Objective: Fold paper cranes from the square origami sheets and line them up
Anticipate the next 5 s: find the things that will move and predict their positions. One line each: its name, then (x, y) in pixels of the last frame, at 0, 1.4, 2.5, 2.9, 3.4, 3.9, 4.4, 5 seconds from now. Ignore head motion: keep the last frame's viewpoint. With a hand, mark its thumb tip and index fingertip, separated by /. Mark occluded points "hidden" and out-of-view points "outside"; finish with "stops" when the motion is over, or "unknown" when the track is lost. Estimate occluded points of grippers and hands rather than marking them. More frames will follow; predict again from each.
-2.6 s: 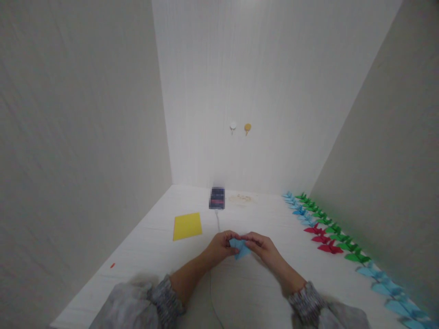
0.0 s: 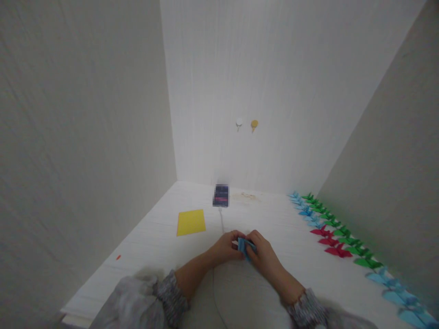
left hand: (247, 259)/(247, 240) (246, 245)/(245, 239) (242, 239)/(242, 240) (243, 240)/(244, 240) (241, 238)/(242, 239) (243, 242)/(241, 240) stops
right hand: (249, 246)/(244, 243) (249, 243)/(243, 236) (248, 238)/(246, 240) (250, 236)/(250, 247) (252, 233)/(249, 240) (251, 233)/(249, 232) (249, 241)/(245, 242) (249, 238)/(250, 241)

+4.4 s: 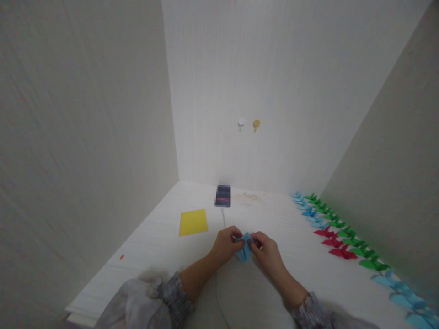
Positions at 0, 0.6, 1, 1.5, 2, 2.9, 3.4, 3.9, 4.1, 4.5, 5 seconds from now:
light blue origami paper: (245, 248) (246, 244) (242, 240) (238, 234) (244, 243) (247, 258) (247, 259) (247, 261) stops
left hand: (243, 242)/(241, 239) (246, 241)/(240, 242) (243, 235)/(239, 237) (242, 229)/(242, 231) (247, 236)/(247, 239) (251, 250)/(252, 253) (250, 253)/(248, 257) (253, 257)/(253, 255) (253, 258)/(253, 256) stops
right hand: (251, 242)/(247, 243) (251, 239)/(252, 241) (249, 239)/(246, 235) (244, 243)/(241, 234) (252, 236)/(247, 235) (254, 240)/(253, 242) (254, 238)/(251, 239) (253, 235)/(248, 238) (251, 239)/(247, 244) (252, 236)/(249, 245) (250, 240)/(249, 249)

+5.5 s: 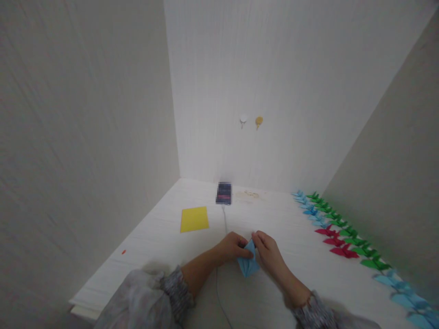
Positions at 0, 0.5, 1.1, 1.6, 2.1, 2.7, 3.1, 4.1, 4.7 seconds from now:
light blue origami paper: (248, 260) (246, 243) (245, 241) (245, 241) stops
left hand: (254, 257)/(252, 257) (249, 237)/(247, 238) (248, 235)/(243, 236) (247, 234)/(242, 236) (248, 233)/(242, 235) (246, 231)/(245, 234) (246, 231)/(246, 235) (246, 233)/(246, 235) (243, 226)/(241, 234)
right hand: (252, 233)/(256, 247) (251, 235)/(249, 238) (251, 237)/(249, 237) (249, 237)/(248, 238) (251, 235)/(253, 242) (249, 234)/(248, 237) (248, 236)/(245, 245) (243, 242)/(249, 254) (242, 253)/(251, 256)

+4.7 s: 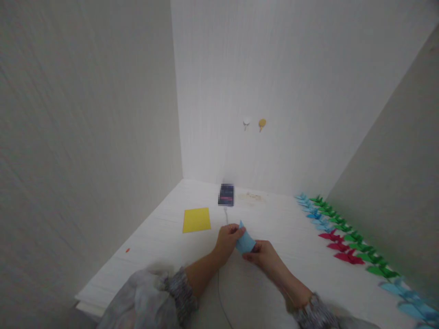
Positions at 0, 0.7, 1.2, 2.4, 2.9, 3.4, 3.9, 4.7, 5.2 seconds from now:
light blue origami paper: (246, 240) (244, 252) (245, 253) (245, 252) (250, 245) (250, 240) (247, 239) (253, 242) (251, 252)
left hand: (245, 229)/(243, 237) (248, 232)/(245, 240) (241, 222)/(243, 232) (244, 228)/(248, 237) (247, 229)/(247, 238) (250, 234)/(244, 241) (247, 231)/(244, 237) (244, 226)/(248, 234) (252, 257)/(248, 236)
right hand: (244, 256)/(253, 258) (245, 246)/(251, 250) (246, 250)/(253, 253) (245, 248)/(253, 251) (251, 242)/(257, 248) (251, 237)/(250, 242) (247, 246)/(250, 248) (265, 242)/(257, 239) (259, 255)/(253, 256)

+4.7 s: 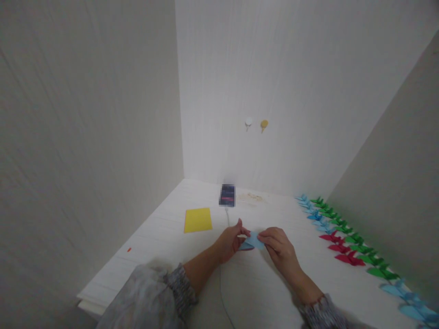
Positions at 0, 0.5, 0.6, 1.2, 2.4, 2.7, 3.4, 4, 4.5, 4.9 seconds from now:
light blue origami paper: (252, 241) (251, 251) (250, 253) (251, 247) (251, 242) (251, 242) (251, 243) (251, 243) stops
left hand: (244, 226)/(248, 234) (251, 256)/(248, 236) (251, 260)/(248, 239) (253, 255)/(248, 243) (253, 252)/(250, 244) (252, 252)/(249, 245) (252, 252)/(250, 244) (251, 255)/(250, 245) (253, 256)/(250, 245) (254, 262)/(251, 247)
right hand: (265, 242)/(257, 239) (259, 254)/(252, 256) (257, 258)/(252, 260) (259, 254)/(258, 255) (259, 245)/(260, 244) (257, 244)/(260, 247) (260, 244)/(263, 244) (260, 244)/(263, 240) (253, 250)/(255, 239) (253, 251)/(255, 239)

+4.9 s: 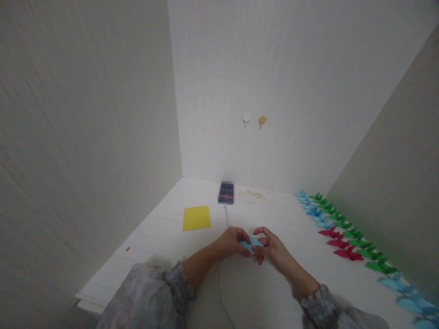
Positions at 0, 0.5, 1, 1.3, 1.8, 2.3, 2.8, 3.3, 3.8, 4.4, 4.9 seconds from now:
left hand: (253, 259)/(250, 244) (254, 256)/(247, 234) (252, 259)/(247, 238) (252, 252)/(248, 238) (250, 237)/(250, 238) (248, 235)/(250, 236) (251, 239)/(252, 240) (250, 240)/(249, 235) (252, 242)/(251, 242) (251, 238)/(249, 236) (253, 250)/(251, 235)
right hand: (253, 248)/(255, 236) (252, 247)/(255, 235) (252, 253)/(252, 237) (255, 250)/(253, 239) (254, 238)/(249, 238) (256, 242)/(248, 236) (255, 244)/(249, 239) (255, 236)/(254, 243) (255, 235)/(253, 246) (254, 237)/(253, 239) (256, 241)/(258, 239)

